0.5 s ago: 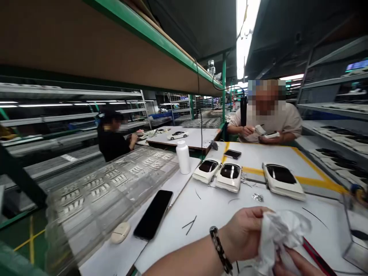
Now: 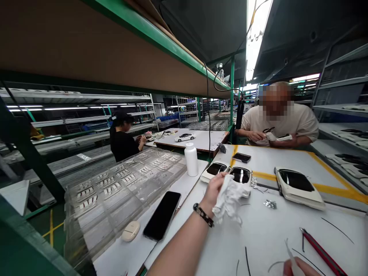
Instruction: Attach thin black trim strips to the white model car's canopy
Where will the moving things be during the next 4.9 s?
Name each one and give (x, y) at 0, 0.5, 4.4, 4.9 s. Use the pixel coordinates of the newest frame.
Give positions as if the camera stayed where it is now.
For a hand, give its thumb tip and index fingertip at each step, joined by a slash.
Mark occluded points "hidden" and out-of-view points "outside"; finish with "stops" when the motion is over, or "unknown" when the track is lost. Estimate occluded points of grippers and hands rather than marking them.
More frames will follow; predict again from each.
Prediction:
white wiping cloth: (231, 199) (193, 186) hidden (186, 185)
small translucent glue bottle: hidden (302, 274) (328, 231) (328, 231)
left hand: (230, 176)/(231, 180) (196, 171)/(193, 170) (260, 221)/(256, 228) (271, 226)/(269, 233)

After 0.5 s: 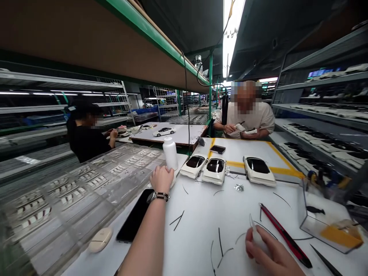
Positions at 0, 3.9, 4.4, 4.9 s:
small translucent glue bottle: (259, 239) (277, 202) stops
left hand: (174, 166)/(171, 165) (230, 203)/(227, 210) (238, 207)/(237, 213) (206, 240)/(204, 217)

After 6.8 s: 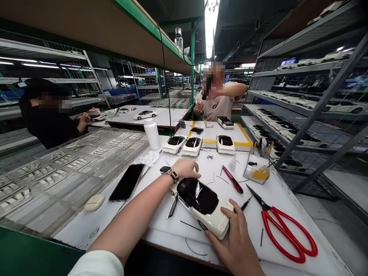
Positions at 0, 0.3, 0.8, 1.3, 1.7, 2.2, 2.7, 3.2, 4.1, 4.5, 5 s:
white model car with black canopy: (204, 204) (201, 203) (200, 196) (194, 193) (195, 189) (194, 189) (187, 191) (196, 188) (189, 183) stops
black metal tweezers: (244, 205) (244, 205) (247, 212) (249, 220) (250, 203) (223, 207) (232, 224) (233, 239) (223, 153) (225, 153) (227, 154)
left hand: (198, 175)/(196, 171) (194, 173)/(192, 170) (179, 205)/(183, 174) (175, 210)/(175, 177) (186, 207)/(177, 181) (185, 207)/(177, 184) (175, 200)/(173, 189) (199, 193)/(202, 196) (195, 201)/(196, 205) stops
right hand: (211, 229)/(222, 210) (211, 227)/(220, 207) (221, 214)/(229, 190) (252, 214)/(246, 220) (237, 200)/(241, 205) (210, 206)/(210, 206) (219, 222)/(218, 224) (221, 235)/(217, 239) (216, 149)/(218, 150) unknown

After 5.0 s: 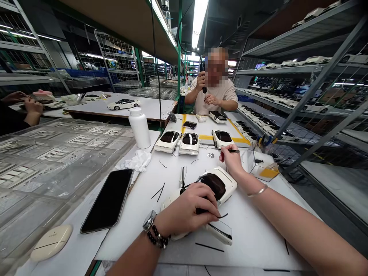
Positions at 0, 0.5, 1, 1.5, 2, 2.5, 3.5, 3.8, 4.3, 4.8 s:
black metal tweezers: (230, 151) (264, 205) (258, 211) (258, 212) (260, 213) (259, 214) (259, 216) (259, 216) (260, 215) (262, 214)
thin black trim strip: (222, 216) (224, 201) (222, 207) (222, 207) (221, 208) (220, 208) (220, 209) (220, 209) (219, 207) (220, 204)
left hand: (220, 219)/(221, 224) (220, 207)/(225, 209) (223, 208)/(225, 212) (224, 210)/(224, 213) (223, 209)/(225, 213) (223, 209)/(226, 211) (222, 209)/(226, 212) (223, 209)/(227, 212) (222, 209)/(224, 212) (222, 208)/(222, 211)
right hand: (223, 145)/(222, 146) (267, 199)/(272, 210) (263, 206)/(268, 218) (263, 207)/(268, 218) (262, 208)/(267, 220) (261, 209)/(267, 220) (261, 209)/(266, 221) (261, 210)/(266, 222) (262, 211)/(267, 221) (264, 210)/(269, 220)

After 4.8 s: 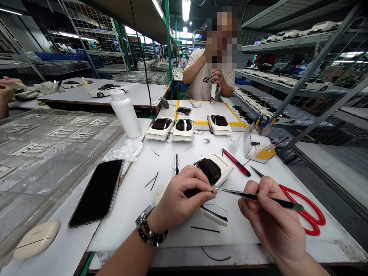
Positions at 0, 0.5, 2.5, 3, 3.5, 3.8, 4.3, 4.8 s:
black metal tweezers: (259, 199) (267, 211) (257, 199) stops
red-handled scissors: (292, 196) (292, 196) (292, 196) (292, 196) (292, 196) (300, 196) (300, 202) (301, 210)
left hand: (216, 194)/(216, 197) (214, 194)/(217, 196) (210, 200)/(212, 200) (209, 201)/(213, 201) (214, 201)/(215, 206) stops
right hand: (260, 193)/(265, 202) (262, 208)/(270, 211) unknown

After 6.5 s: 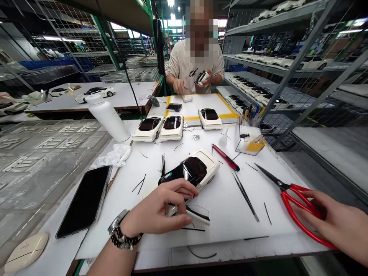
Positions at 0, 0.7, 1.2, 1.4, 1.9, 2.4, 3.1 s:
small translucent glue bottle: (224, 139) (222, 143) (224, 181) (209, 200) (180, 205) (182, 204) (177, 207)
white model car with black canopy: (187, 177) (187, 177) (182, 183) (182, 184) (182, 185) (185, 183) (185, 182)
red-handled scissors: (296, 201) (284, 205) (273, 208) (268, 209) stops
left hand: (193, 222)/(188, 227) (191, 205)/(176, 216) (176, 181)/(175, 206) (176, 180)/(175, 205) (177, 180)/(176, 204) (179, 178)/(194, 187) (180, 179)/(195, 186)
right hand: (294, 211)/(285, 202) (218, 143)/(224, 141) (243, 160)/(249, 163) (227, 175)/(240, 176) (207, 179)/(220, 184) (208, 180)/(219, 184) (206, 181)/(216, 186)

